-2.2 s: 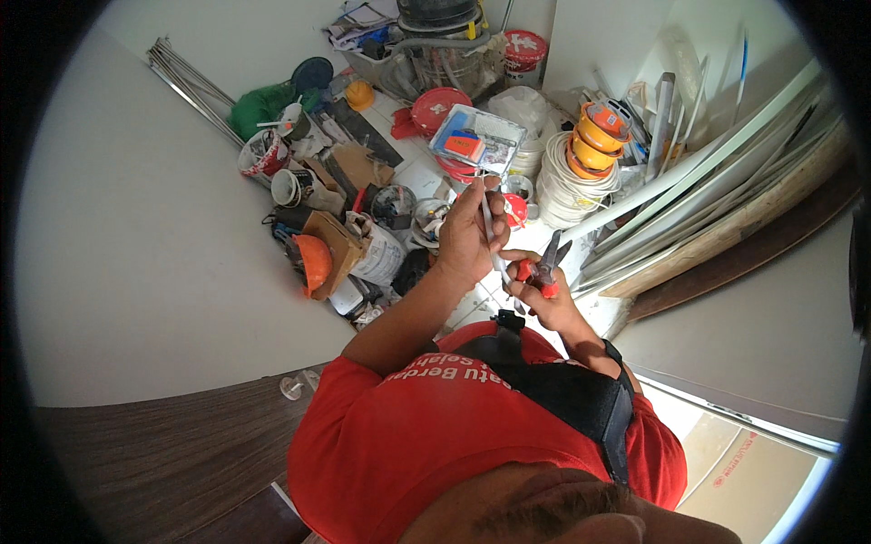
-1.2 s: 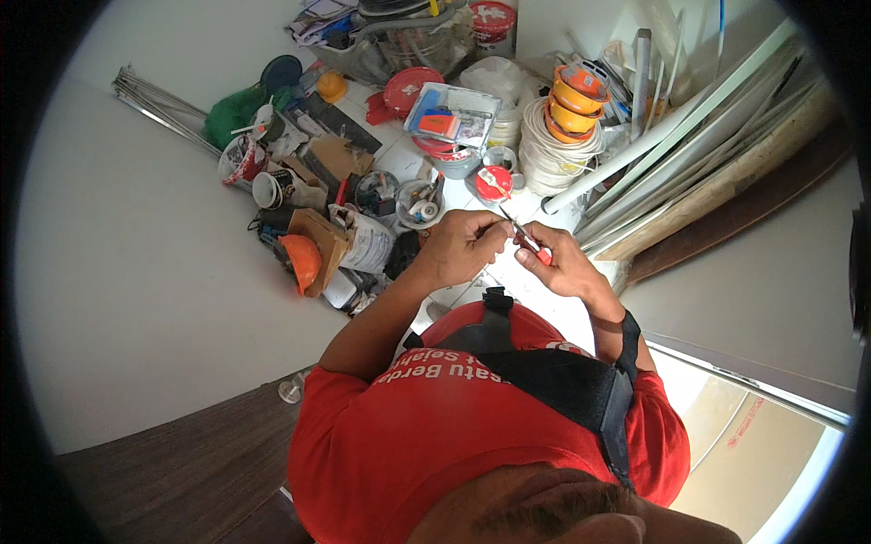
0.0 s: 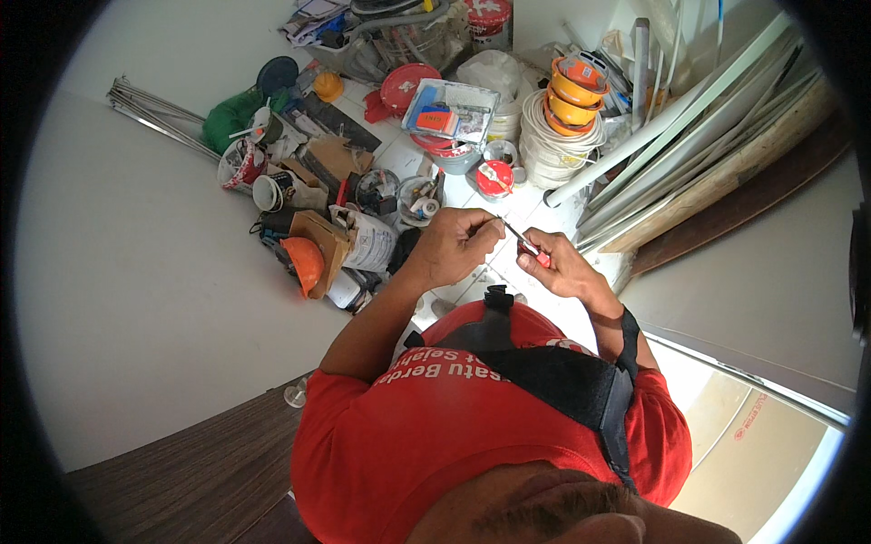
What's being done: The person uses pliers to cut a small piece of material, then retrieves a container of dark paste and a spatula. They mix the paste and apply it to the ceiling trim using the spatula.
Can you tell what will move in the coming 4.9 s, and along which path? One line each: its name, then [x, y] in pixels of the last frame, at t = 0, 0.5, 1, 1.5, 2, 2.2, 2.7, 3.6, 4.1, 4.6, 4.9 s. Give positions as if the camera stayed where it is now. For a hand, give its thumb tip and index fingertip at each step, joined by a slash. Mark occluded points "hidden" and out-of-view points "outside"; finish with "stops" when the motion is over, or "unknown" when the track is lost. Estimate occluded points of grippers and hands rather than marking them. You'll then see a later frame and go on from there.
red-handled snips: [528, 245] [525, 248] [523, 251] [521, 254] [521, 250] [521, 230] [463, 246] [409, 192] [429, 215] [442, 209] [429, 193]
small white strip of material: [493, 224] [492, 227] [491, 233] [494, 239] [493, 237] [466, 252] [385, 271] [406, 227] [437, 239] [437, 270] [446, 268]
left hand: [498, 228]/[499, 238] [495, 234]/[497, 242] [497, 242]/[496, 249] [501, 243]/[500, 254] [494, 237]/[499, 248] [465, 231]/[476, 238] [377, 253]/[391, 253] [410, 207]/[416, 220] [435, 228]/[428, 223] [421, 263]/[432, 262] [429, 264]/[442, 264]
right hand: [518, 260]/[529, 257] [516, 264]/[525, 258] [515, 269]/[526, 261] [512, 272]/[525, 263] [511, 264]/[509, 231] [513, 248]/[510, 227] [457, 255]/[458, 252] [395, 197]/[405, 202] [426, 224]/[426, 216] [441, 216]/[444, 207] [433, 192]/[436, 188]

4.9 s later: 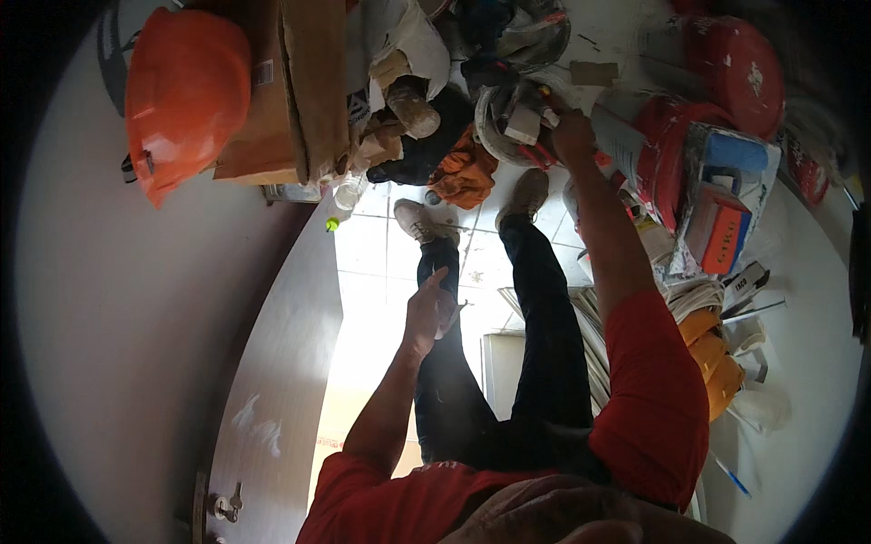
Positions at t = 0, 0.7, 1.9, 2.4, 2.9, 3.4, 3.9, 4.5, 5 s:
small white strip of material: [444, 313] [449, 305] outside outside outside outside outside outside outside
red utility knife: hidden [543, 134] [517, 525] outside outside outside outside outside outside
left hand: [432, 278]/[444, 273] [438, 281]/[453, 277] outside/[531, 528] outside outside outside outside outside outside
right hand: [555, 119]/[562, 120] [537, 122]/[544, 112] [539, 518]/[542, 488] outside outside outside outside/[577, 522] outside outside

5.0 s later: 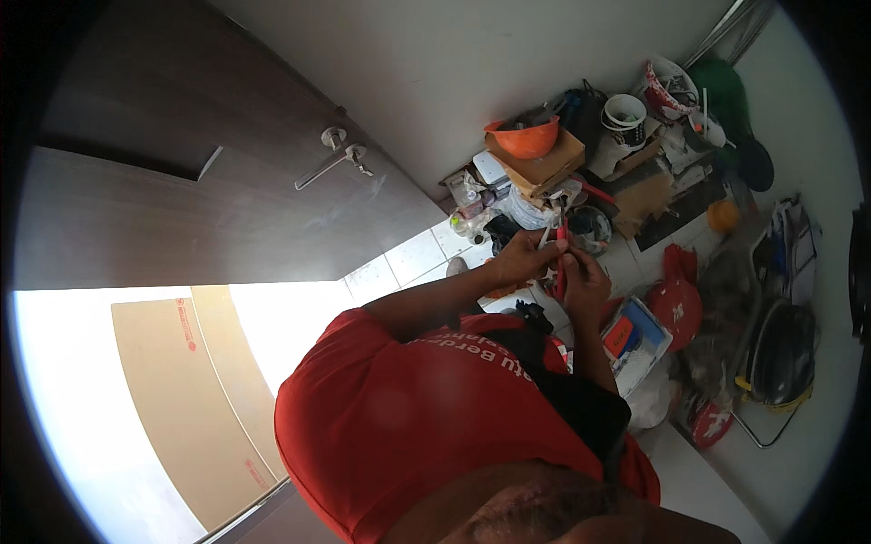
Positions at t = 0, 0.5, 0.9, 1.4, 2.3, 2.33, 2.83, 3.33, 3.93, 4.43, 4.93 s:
small white strip of material: [544, 238] [528, 232] [426, 202] [353, 198] [345, 207] [344, 207] [345, 204] [345, 202] stops
red utility knife: [561, 258] [547, 252] [514, 225] [398, 163] [356, 158] [357, 158] [361, 159] [358, 160] [357, 164] stops
left hand: [562, 243]/[566, 249] [548, 236]/[554, 239] [424, 190]/[444, 191] [343, 170]/[357, 169] [338, 169]/[355, 173] stops
right hand: [567, 255]/[569, 248] [553, 249]/[556, 241] [512, 221]/[516, 202] [394, 168]/[393, 153] [364, 163]/[350, 147] [364, 165]/[351, 150] [370, 167]/[356, 148] [368, 169]/[355, 152] [365, 175]/[356, 157] [362, 179]/[354, 157] [366, 183]/[357, 159]

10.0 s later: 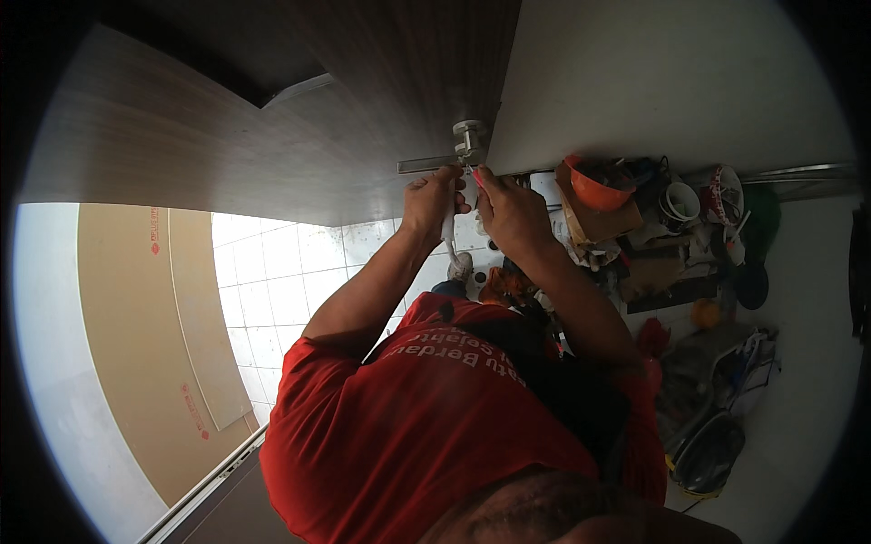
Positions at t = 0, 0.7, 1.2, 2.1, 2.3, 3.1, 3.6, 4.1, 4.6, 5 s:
small white strip of material: [449, 216] [449, 218] [452, 220] [451, 223] [454, 221] [450, 222] [445, 222] [502, 221] [536, 239] [541, 268]
red utility knife: [478, 177] [476, 178] [475, 177] [477, 179] [477, 177] [477, 182] [500, 179] [549, 223] [554, 256] [618, 278]
left hand: [456, 167]/[463, 171] [456, 166]/[461, 178] [458, 166]/[461, 176] [458, 166]/[464, 174] [458, 167]/[464, 175] [454, 165]/[463, 173] [448, 172]/[463, 178] [499, 221]/[501, 232] [538, 243]/[531, 257] [568, 232]/[576, 247]
right hand: [481, 194]/[483, 166] [481, 202]/[482, 168] [483, 200]/[480, 165] [480, 203]/[480, 168] [479, 201]/[481, 167] [477, 204]/[482, 173] [491, 187]/[498, 169] [516, 231]/[516, 221] [540, 253]/[553, 246] [604, 273]/[605, 276]

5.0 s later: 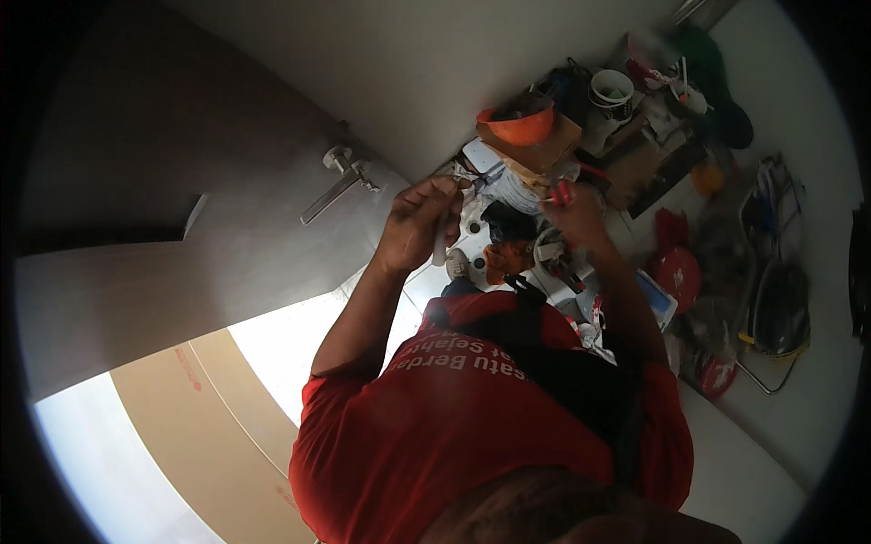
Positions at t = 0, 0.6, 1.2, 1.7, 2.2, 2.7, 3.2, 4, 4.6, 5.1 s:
small white strip of material: [442, 231] [471, 242] [504, 259] [534, 275] [548, 279] [561, 280] [538, 273] [573, 257] [565, 268] [496, 299]
red utility knife: [561, 193] [554, 294] [576, 282] [568, 281] [574, 278] [581, 285] [561, 270] [566, 280] [565, 286] [564, 269]
left hand: [445, 187]/[466, 194] [475, 195]/[492, 205] [528, 224]/[529, 229] [565, 255]/[555, 264] [577, 256]/[568, 262] [588, 251]/[588, 260] [575, 236]/[575, 248] [584, 262]/[582, 269] [578, 274]/[575, 271] [512, 294]/[507, 294]
right hand: [543, 197]/[548, 199] [555, 281]/[547, 290] [569, 287]/[568, 276] [570, 275]/[565, 272] [580, 279]/[571, 273] [587, 296]/[590, 280] [562, 291]/[566, 277] [562, 291]/[557, 287] [567, 294]/[558, 297] [558, 271]/[551, 275]

